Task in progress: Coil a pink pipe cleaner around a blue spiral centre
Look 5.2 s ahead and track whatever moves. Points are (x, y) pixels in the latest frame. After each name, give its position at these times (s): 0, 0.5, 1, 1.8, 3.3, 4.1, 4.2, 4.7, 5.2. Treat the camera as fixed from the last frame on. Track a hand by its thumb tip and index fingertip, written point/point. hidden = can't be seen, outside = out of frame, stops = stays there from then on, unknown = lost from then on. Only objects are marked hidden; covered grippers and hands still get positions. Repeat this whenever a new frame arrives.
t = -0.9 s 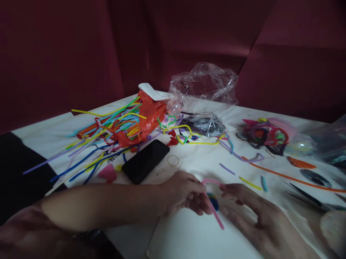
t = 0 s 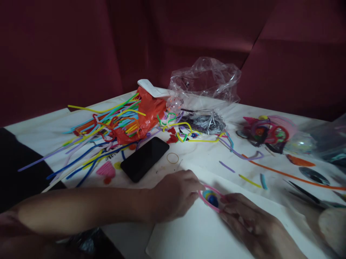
left hand: (198, 196)/(206, 195) (201, 216)/(204, 202) (203, 223)/(211, 200) (205, 230)/(210, 202) (204, 235)/(214, 205) (204, 236)/(214, 206) (204, 235)/(214, 207) (205, 238)/(213, 207) (208, 240)/(215, 207)
right hand: (228, 213)/(216, 211) (224, 212)/(214, 201) (223, 212)/(219, 197) (220, 214)/(218, 196) (227, 213)/(219, 203) (228, 213)/(220, 209) (228, 213)/(222, 211) (233, 212)/(227, 217) (233, 215)/(223, 210)

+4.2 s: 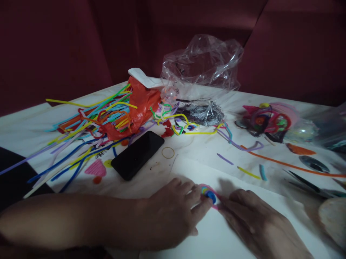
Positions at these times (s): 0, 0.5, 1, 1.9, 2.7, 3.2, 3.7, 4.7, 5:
pink pipe cleaner: (211, 189) (211, 190) (213, 191) (212, 189) (210, 188) (213, 190) (189, 194) (210, 186) (213, 188)
left hand: (200, 233)/(211, 203) (201, 236)/(210, 203) (204, 238)/(212, 204) (202, 244)/(210, 202) (203, 174)/(198, 170) (208, 182)/(209, 186) (207, 182)/(215, 191) (202, 202)/(195, 188) (206, 200)/(199, 192)
right hand: (225, 209)/(219, 205) (231, 209)/(224, 212) (231, 211)/(220, 205) (227, 203)/(216, 195) (229, 205)/(212, 195) (227, 204)/(212, 193) (228, 211)/(213, 201) (231, 197)/(220, 193) (221, 208)/(216, 201)

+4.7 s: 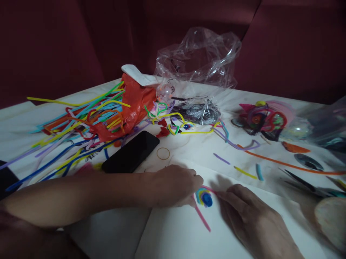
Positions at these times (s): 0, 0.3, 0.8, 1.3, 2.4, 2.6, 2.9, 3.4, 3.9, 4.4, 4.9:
pink pipe cleaner: (207, 189) (209, 190) (211, 192) (213, 196) (214, 199) (215, 201) (215, 199) (216, 204) (220, 206) (223, 208) (223, 205)
left hand: (198, 206)/(191, 191) (202, 204)/(195, 196) (206, 205)/(196, 193) (209, 206)/(197, 194) (210, 213)/(204, 197) (211, 211)/(205, 199) (212, 208)/(206, 198) (213, 205)/(209, 200) (213, 203)/(211, 202) (215, 204)/(213, 202) (216, 203)/(214, 201)
right hand: (227, 200)/(216, 195) (217, 212)/(212, 204) (224, 209)/(213, 204) (222, 207)/(215, 208) (221, 207)/(213, 208) (219, 204)/(218, 213) (221, 203)/(215, 206) (224, 204)/(217, 209) (223, 205)/(219, 211) (226, 207)/(224, 214) (230, 207)/(227, 215)

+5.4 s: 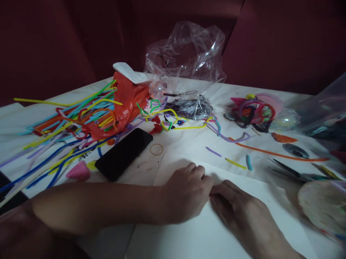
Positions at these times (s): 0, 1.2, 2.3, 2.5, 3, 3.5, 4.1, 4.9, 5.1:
pink pipe cleaner: hidden (206, 192) (205, 195) (204, 190) (202, 184) (204, 189) (206, 190) (207, 196) (207, 197)
left hand: (207, 193)/(203, 193) (199, 201)/(190, 185) (199, 196)/(200, 188) (198, 197)/(195, 185) (191, 207)/(189, 190) (196, 212)/(187, 191) (202, 211)/(189, 188) (203, 206)/(200, 191) (203, 207)/(199, 189)
right hand: (217, 193)/(208, 195) (216, 194)/(213, 201) (208, 200)/(212, 210) (208, 193)/(215, 209) (210, 189)/(217, 204) (207, 195)/(216, 209) (215, 200)/(214, 205) (210, 206)/(213, 209) (214, 204)/(211, 208)

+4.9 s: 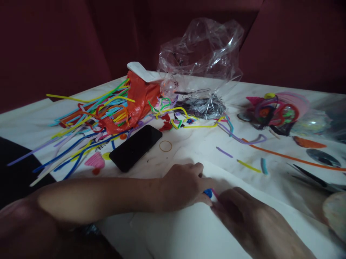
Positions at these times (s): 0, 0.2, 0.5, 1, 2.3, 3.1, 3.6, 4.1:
pink pipe cleaner: (215, 194) (215, 195) (214, 196) (213, 194) (211, 183) (211, 187) (205, 178) (216, 169)
left hand: (211, 204)/(208, 189) (211, 204)/(206, 188) (213, 206)/(206, 189) (202, 195)/(198, 188) (209, 206)/(197, 186) (205, 198)/(197, 186) (198, 187)/(195, 180) (202, 196)/(204, 189)
right hand: (218, 204)/(221, 209) (222, 202)/(219, 206) (223, 202)/(217, 208) (223, 202)/(216, 206) (215, 197)/(214, 199) (216, 202)/(209, 200) (218, 198)/(207, 188) (234, 186)/(226, 175)

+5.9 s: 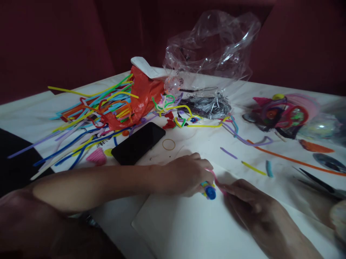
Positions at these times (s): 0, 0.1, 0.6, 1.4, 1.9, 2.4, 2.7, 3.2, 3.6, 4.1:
pink pipe cleaner: (215, 179) (217, 184) (217, 187) (218, 190) (213, 184) (211, 184) (215, 189) (217, 197) (217, 202) (217, 197)
left hand: (207, 192)/(210, 187) (208, 192)/(211, 186) (205, 187)/(204, 187) (204, 190)/(205, 190) (203, 182)/(204, 177) (200, 186)/(197, 185) (199, 194)/(196, 195) (205, 199)/(201, 190) (215, 205)/(212, 189) (211, 208)/(206, 193)
right hand: (226, 194)/(214, 183) (225, 195)/(211, 184) (226, 194)/(212, 185) (225, 197)/(211, 191) (226, 199)/(210, 197) (222, 199)/(215, 205) (215, 205)/(208, 205) (220, 205)/(210, 206) (222, 205)/(210, 201) (225, 201)/(214, 197)

